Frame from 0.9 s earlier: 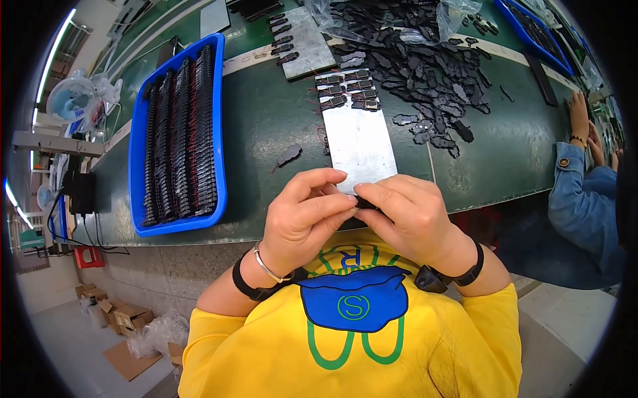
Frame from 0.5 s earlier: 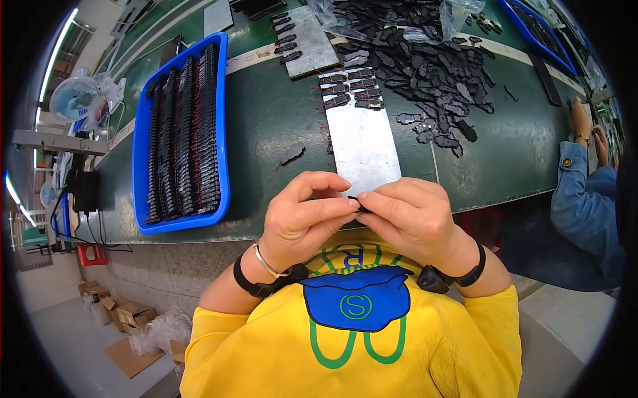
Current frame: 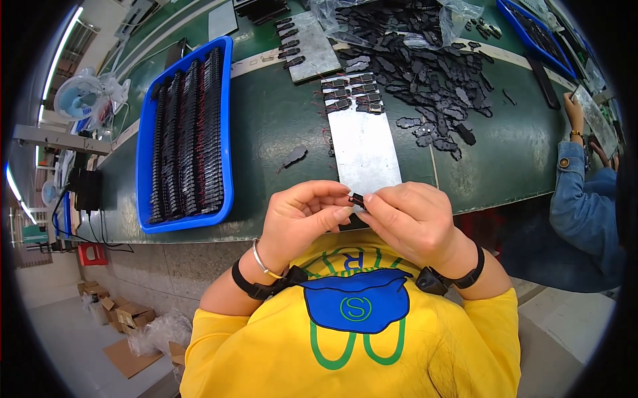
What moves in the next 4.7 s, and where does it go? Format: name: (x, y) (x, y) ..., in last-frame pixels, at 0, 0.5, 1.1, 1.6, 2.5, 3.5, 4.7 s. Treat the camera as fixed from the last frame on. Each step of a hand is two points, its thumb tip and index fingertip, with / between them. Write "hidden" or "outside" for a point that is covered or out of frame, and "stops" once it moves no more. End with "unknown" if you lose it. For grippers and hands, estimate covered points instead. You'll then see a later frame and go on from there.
small black component with red wires: (360, 201) (359, 205) (355, 212) (355, 223) (352, 226) (357, 205) (356, 207)
flat black plastic cover: (456, 152) (456, 152) (456, 152) (450, 148) (454, 179) (451, 172) (358, 203)
left hand: (341, 210)/(346, 190) (344, 200)/(348, 193) (337, 201)/(342, 204) (328, 209)/(334, 210) (327, 215)/(331, 214) (331, 197)/(338, 199) (338, 196)/(350, 197)
right hand: (376, 215)/(374, 200) (372, 216)/(370, 205) (371, 226)/(369, 211) (448, 150)/(448, 132) (465, 183)/(457, 171) (455, 183)/(456, 169) (378, 215)/(373, 199)

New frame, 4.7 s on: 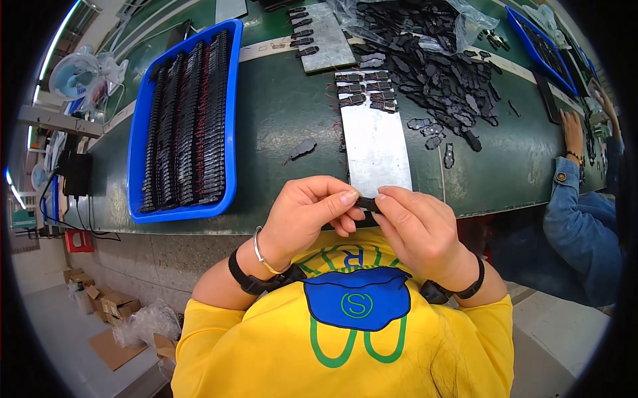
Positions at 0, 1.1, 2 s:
small black component with red wires: (365, 205) (363, 226) (363, 223)
flat black plastic cover: (368, 202) (368, 223) (367, 221)
left hand: (347, 193)/(358, 194) (354, 227)/(353, 216) (342, 225)/(350, 215)
right hand: (386, 215)/(384, 198) (373, 229)/(378, 217) (366, 230)/(380, 220)

